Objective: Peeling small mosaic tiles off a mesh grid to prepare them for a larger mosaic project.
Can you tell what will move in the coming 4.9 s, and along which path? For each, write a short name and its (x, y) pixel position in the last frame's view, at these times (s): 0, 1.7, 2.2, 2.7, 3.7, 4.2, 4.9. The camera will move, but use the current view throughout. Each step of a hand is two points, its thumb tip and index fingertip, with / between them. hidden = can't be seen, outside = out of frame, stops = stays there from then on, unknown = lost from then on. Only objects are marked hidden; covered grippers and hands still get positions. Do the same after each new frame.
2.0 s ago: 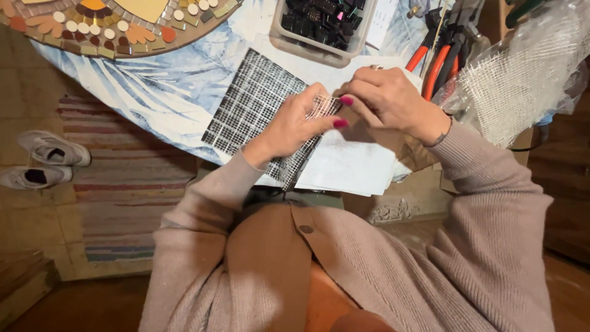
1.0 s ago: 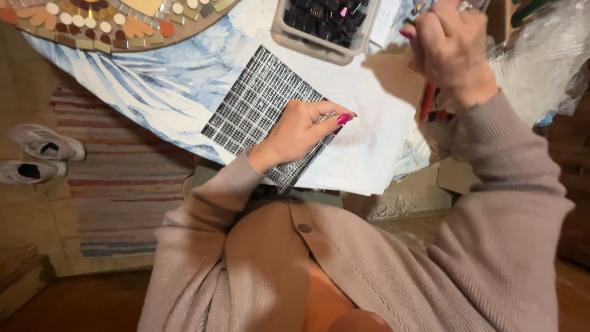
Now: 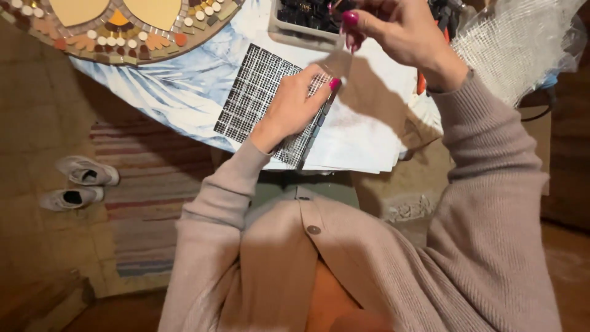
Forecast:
iridescent mosaic tile sheet on white mesh: (273, 106) hidden (298, 140) (307, 131) (293, 131) (296, 121) (296, 122)
right hand: (347, 17)/(336, 11) (400, 170)/(412, 132) (313, 184)/(313, 178) (383, 97)/(411, 74) (325, 72)/(350, 71) (342, 58)/(355, 86) (329, 78)/(355, 66)

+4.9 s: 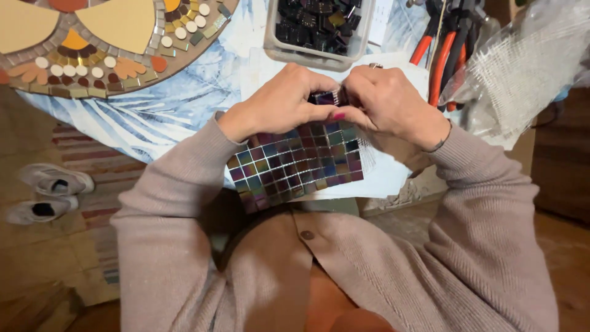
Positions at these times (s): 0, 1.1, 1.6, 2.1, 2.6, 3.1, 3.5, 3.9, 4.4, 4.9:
iridescent mosaic tile sheet on white mesh: (295, 155) (286, 159) (285, 158) (285, 151) (297, 152) (304, 153) stops
small dark square tile: hidden (351, 88) (376, 58) hidden hidden hidden hidden hidden hidden hidden
left hand: (337, 114)/(337, 112) (329, 122)/(333, 121) (329, 121)/(335, 117) (317, 123)/(326, 112) (327, 120)/(327, 113) (324, 121)/(325, 113) (325, 121)/(328, 115) (323, 117)/(330, 109) (333, 97)/(318, 115) (343, 96)/(339, 111)
right hand: (331, 111)/(358, 97) (353, 74)/(361, 87) (382, 35)/(380, 59) unknown

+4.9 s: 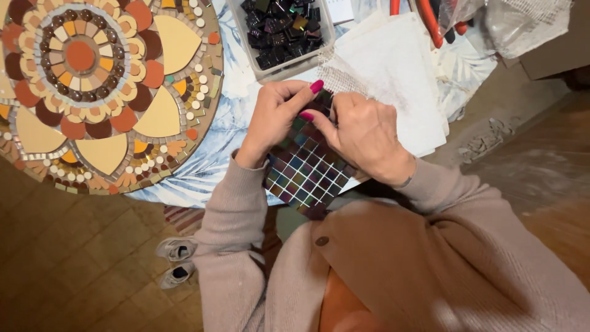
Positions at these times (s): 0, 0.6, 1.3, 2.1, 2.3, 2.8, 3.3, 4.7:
iridescent mosaic tile sheet on white mesh: (311, 157) (312, 155) (317, 156) (319, 158) (321, 154) (324, 164) (321, 161) (334, 158)
small dark square tile: hidden hidden (328, 106) (346, 101) (347, 89) hidden hidden hidden
left hand: (315, 89)/(319, 104) (315, 100)/(322, 115) (311, 101)/(319, 111) (311, 87)/(318, 103) (315, 82)/(323, 96) (332, 96)/(328, 107) (334, 95)/(336, 114) (325, 91)/(335, 98)
right hand: (306, 116)/(340, 121) (310, 110)/(339, 124) (325, 112)/(331, 120) (355, 90)/(342, 129) (352, 81)/(337, 105) (353, 110)/(357, 126) (327, 109)/(353, 118) (332, 59)/(334, 55)

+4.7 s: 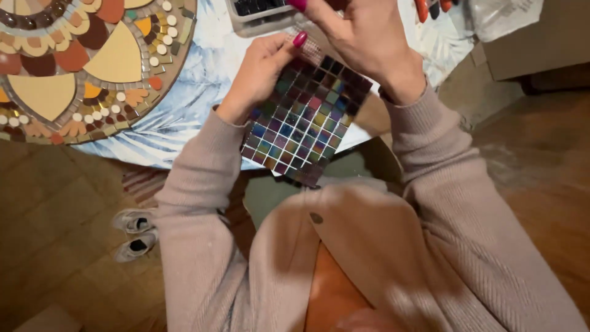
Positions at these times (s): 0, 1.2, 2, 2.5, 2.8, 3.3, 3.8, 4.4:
iridescent mosaic tile sheet on white mesh: (306, 120) (300, 120) (304, 112) (307, 116) (305, 112) (317, 110) (315, 123) (308, 110)
left hand: (301, 45)/(311, 56) (317, 63)/(295, 93) (321, 50)/(315, 74) (304, 52)/(310, 69) (297, 39)/(323, 45) (312, 57)/(326, 79) (297, 69)/(315, 84) (291, 45)/(304, 65)
right hand: outside (312, 76)/(333, 91) (358, 59)/(349, 95) outside (360, 36)/(366, 53) (338, 67)/(346, 68) (352, 78)/(347, 83) (349, 48)/(354, 72)

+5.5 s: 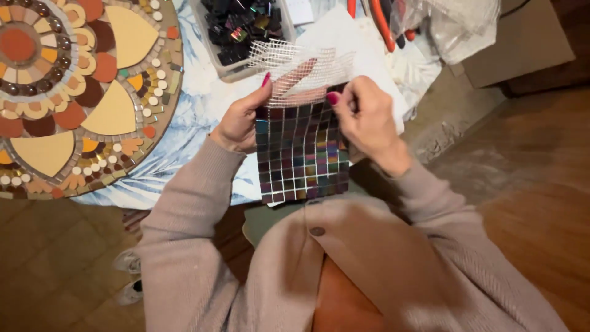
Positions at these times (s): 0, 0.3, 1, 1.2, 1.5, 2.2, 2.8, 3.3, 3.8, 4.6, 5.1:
iridescent mosaic tile sheet on white mesh: (301, 148) (312, 164) (313, 164) (311, 162) (301, 163) (293, 147) (295, 147) (298, 152) (299, 149) (296, 141) (301, 152)
small dark square tile: hidden hidden hidden hidden hidden (314, 92) (335, 80) hidden hidden hidden hidden
left hand: (270, 85)/(298, 76) (245, 125)/(316, 86) (325, 115)/(303, 94) (308, 126)/(289, 124) (307, 116)/(296, 122) (298, 108)/(292, 118) (292, 111)/(299, 112) (296, 100)/(306, 98) (309, 109)/(295, 110) (317, 105)/(300, 115) (315, 116)/(295, 111)
right hand: (337, 93)/(347, 101) (324, 113)/(353, 103) (336, 101)/(339, 92) (335, 95)/(338, 90) (314, 115)/(332, 116) (316, 119)/(328, 104) (335, 70)/(346, 88) (332, 77)/(338, 80) (311, 121)/(334, 99) (336, 94)/(343, 105) (315, 39)/(317, 43)

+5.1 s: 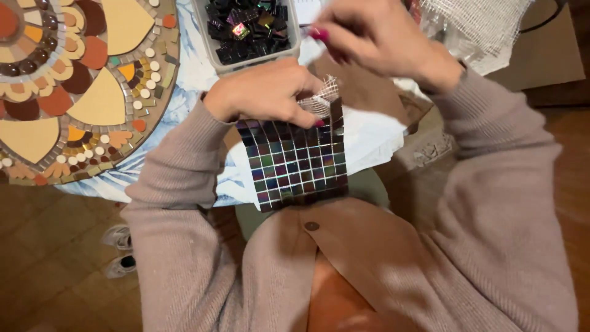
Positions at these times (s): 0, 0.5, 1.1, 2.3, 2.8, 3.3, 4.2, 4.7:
iridescent mosaic tile sheet on white mesh: (295, 157) (294, 153) (280, 172) (290, 177) (289, 174) (292, 161) (291, 155) (291, 154)
left hand: (312, 120)/(291, 113) (315, 103)/(300, 105) (318, 133)/(308, 139) (324, 141)/(327, 141) (329, 140)/(321, 121) (311, 117)/(307, 99) (299, 116)/(291, 111) (294, 112)/(287, 114)
right hand: (318, 38)/(320, 42) (322, 97)/(347, 100) (339, 116)/(329, 116) (345, 103)/(362, 102) (377, 90)/(388, 114) unknown

